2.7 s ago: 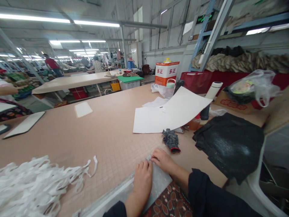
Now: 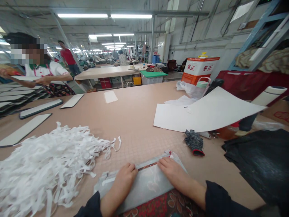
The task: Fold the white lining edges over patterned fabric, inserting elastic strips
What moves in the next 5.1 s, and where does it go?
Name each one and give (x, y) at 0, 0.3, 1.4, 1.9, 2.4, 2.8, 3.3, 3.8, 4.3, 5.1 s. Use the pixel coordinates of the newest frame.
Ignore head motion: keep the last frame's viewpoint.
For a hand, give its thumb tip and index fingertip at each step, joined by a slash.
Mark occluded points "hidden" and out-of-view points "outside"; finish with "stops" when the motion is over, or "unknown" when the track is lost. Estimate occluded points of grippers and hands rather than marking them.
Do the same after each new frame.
red patterned fabric piece with white lining: (144, 190) (139, 193) (144, 197) (139, 197) (135, 201) (135, 202) (138, 200) (136, 201) (134, 201) (137, 200)
left hand: (134, 175)/(137, 175) (119, 177)/(122, 181) (112, 191)/(113, 187) (101, 199)/(106, 193) (101, 200)/(106, 194) (100, 201)/(105, 194) (99, 202)/(104, 196) (97, 199)/(97, 192) (95, 200)/(96, 194) (99, 194)/(98, 192)
right hand: (162, 168)/(158, 167) (168, 162)/(164, 165) (125, 191)/(121, 189) (110, 188)/(107, 191) (107, 188)/(105, 192) (107, 193)/(103, 194) (127, 185)/(125, 187) (120, 193)/(115, 197) (108, 200)/(106, 204) (106, 185)/(102, 186)

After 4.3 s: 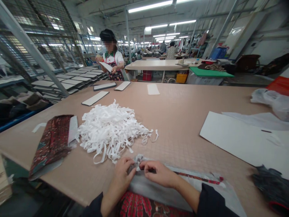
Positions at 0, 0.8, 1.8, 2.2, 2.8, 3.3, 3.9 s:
red patterned fabric piece with white lining: (172, 195) (174, 198) (167, 192) (166, 191) (164, 190) (164, 186) (165, 185)
right hand: (148, 177)/(147, 179) (145, 163)/(141, 162) (140, 159)/(138, 162) (141, 159)/(138, 160) (141, 157)/(139, 159) stops

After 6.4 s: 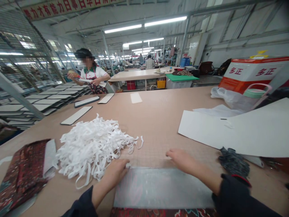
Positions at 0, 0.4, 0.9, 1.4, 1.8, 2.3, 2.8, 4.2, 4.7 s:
red patterned fabric piece with white lining: (163, 192) (153, 183) (153, 183) (153, 183) (153, 183) (153, 183) (153, 183) (153, 186) (157, 189)
white elastic strip: (142, 143) (140, 152) (165, 168) (159, 167) (190, 175) (158, 169) (157, 168) (156, 174) (156, 173)
left hand: (125, 169)/(130, 164) (134, 156)/(138, 148) (142, 160)/(143, 155) (146, 159)/(146, 168) (127, 155)/(128, 152) (161, 180)/(166, 187) (148, 172)/(149, 168) (124, 175)/(125, 178) (124, 175)/(125, 176)

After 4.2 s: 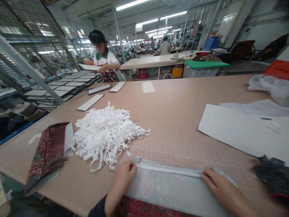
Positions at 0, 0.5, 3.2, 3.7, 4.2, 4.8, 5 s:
red patterned fabric piece with white lining: (169, 190) (174, 192) hidden hidden (204, 187) stops
white elastic strip: (168, 170) (169, 170) hidden hidden (174, 165) (177, 170) (181, 169)

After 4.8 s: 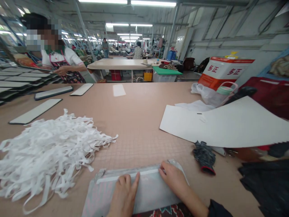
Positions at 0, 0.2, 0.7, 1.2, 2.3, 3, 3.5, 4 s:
red patterned fabric piece with white lining: (144, 194) (144, 194) (144, 194) (144, 194) (144, 194) (178, 190) stops
white elastic strip: (141, 174) (144, 172) (133, 173) (133, 172) (141, 170) (133, 172) (135, 172) (134, 174)
left hand: (127, 187)/(138, 173) (136, 181)/(142, 173) (143, 182)/(150, 171) (145, 182)/(153, 171) (129, 174)/(133, 172) (170, 166)/(170, 165) (172, 166)/(173, 167) (172, 169)/(176, 164)
right hand: (162, 169)/(162, 171) (162, 168)/(161, 170) (178, 166)/(178, 169) (180, 166)/(178, 167) (182, 168)/(180, 169) (181, 167)/(181, 167) (179, 164)/(176, 160) (177, 160)/(177, 162)

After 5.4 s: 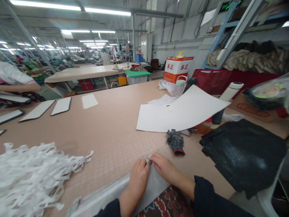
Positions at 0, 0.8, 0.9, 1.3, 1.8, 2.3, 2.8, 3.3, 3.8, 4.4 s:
red patterned fabric piece with white lining: (138, 195) (136, 199) (135, 198) (130, 205) (129, 205) (122, 213) (120, 216) outside outside outside
white elastic strip: (112, 191) (108, 191) (104, 195) (88, 206) outside hidden hidden hidden hidden hidden
left hand: (147, 168)/(149, 167) (137, 180)/(141, 175) (132, 181)/(136, 178) (123, 184)/(125, 187) (107, 195)/(111, 197) (103, 208)/(108, 203) (88, 214)/(91, 212) outside outside outside
right hand: (155, 162)/(149, 162) (154, 171)/(148, 166) (155, 171)/(149, 167) (141, 174)/(139, 177) (156, 168)/(152, 169) (118, 200)/(113, 197) (134, 185)/(129, 189) (130, 193)/(123, 195) (93, 216)/outside outside

